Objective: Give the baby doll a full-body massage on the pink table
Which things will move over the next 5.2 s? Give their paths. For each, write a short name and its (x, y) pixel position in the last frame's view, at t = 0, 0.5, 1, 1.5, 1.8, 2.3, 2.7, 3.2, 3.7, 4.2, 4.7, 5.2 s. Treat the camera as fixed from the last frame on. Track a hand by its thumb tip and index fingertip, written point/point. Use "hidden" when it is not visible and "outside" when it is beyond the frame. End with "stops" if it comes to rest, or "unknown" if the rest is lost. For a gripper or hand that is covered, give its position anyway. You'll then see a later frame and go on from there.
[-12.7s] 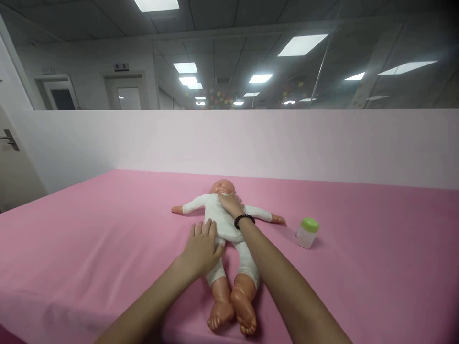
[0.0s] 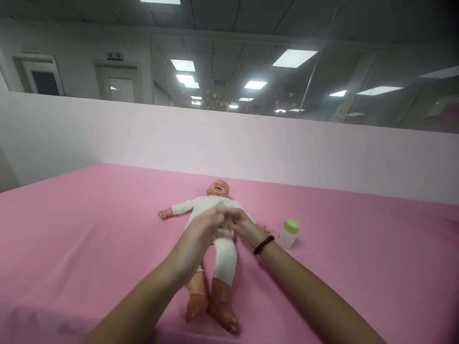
left hand: (226, 215)/(243, 217) (203, 175)/(199, 177) (213, 182)/(212, 180) stops

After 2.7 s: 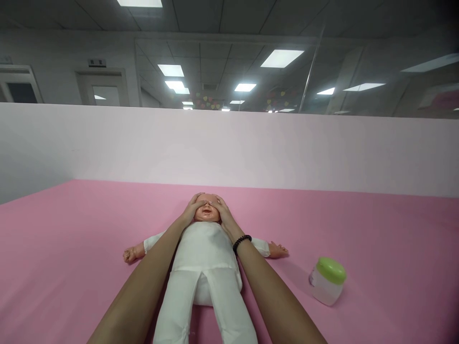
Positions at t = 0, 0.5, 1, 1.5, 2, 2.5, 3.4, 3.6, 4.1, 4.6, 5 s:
left hand: (206, 200)/(205, 194) (206, 199)/(205, 194) (204, 199)/(204, 194) (206, 200)/(205, 194) (206, 199)/(205, 194) (204, 198)/(204, 194) (206, 214)/(203, 190) (206, 220)/(204, 191) stops
right hand: (210, 201)/(213, 195) (211, 201)/(213, 195) (211, 201)/(212, 195) (210, 201)/(213, 195) (210, 201)/(213, 195) (212, 201)/(213, 196) (211, 217)/(217, 195) stops

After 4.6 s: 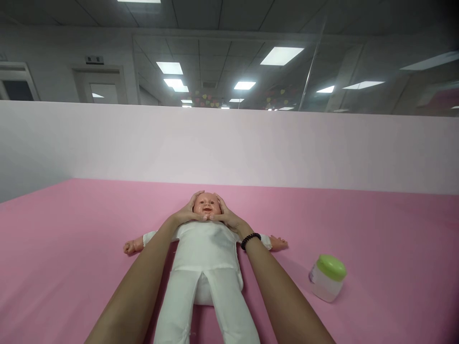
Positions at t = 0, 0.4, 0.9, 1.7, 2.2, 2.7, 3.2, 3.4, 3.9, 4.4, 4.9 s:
clear jar with green lid: (328, 278) (328, 278) (328, 278) (328, 278) (328, 278) (328, 278) (328, 278) (328, 278) (328, 278) (301, 283) (265, 289)
left hand: (205, 218)/(204, 191) (204, 216)/(204, 191) (205, 217)/(204, 192) (205, 216)/(204, 192) (205, 216)/(204, 192) (205, 217)/(204, 191) (202, 203)/(202, 192) (200, 203)/(198, 197) (181, 236)/(189, 225) (195, 225)/(197, 204) (214, 234)/(242, 243)
right hand: (211, 217)/(214, 194) (212, 216)/(214, 194) (211, 217)/(214, 194) (211, 216)/(214, 195) (210, 215)/(215, 194) (209, 215)/(215, 194) (205, 215)/(217, 195) (204, 215)/(216, 201) (234, 232)/(235, 236) (304, 239)/(309, 229) (251, 229)/(241, 225)

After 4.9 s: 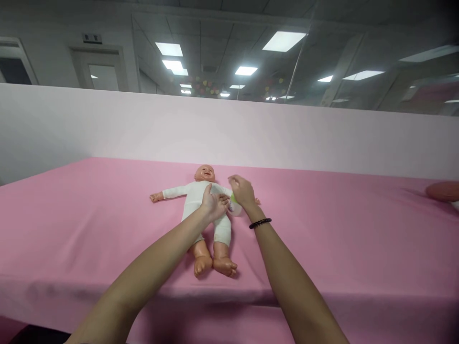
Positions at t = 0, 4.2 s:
clear jar with green lid: (236, 204) (264, 207)
left hand: (210, 184)/(227, 189) (203, 193)/(202, 188)
right hand: (232, 179)/(227, 180) (205, 193)/(208, 186)

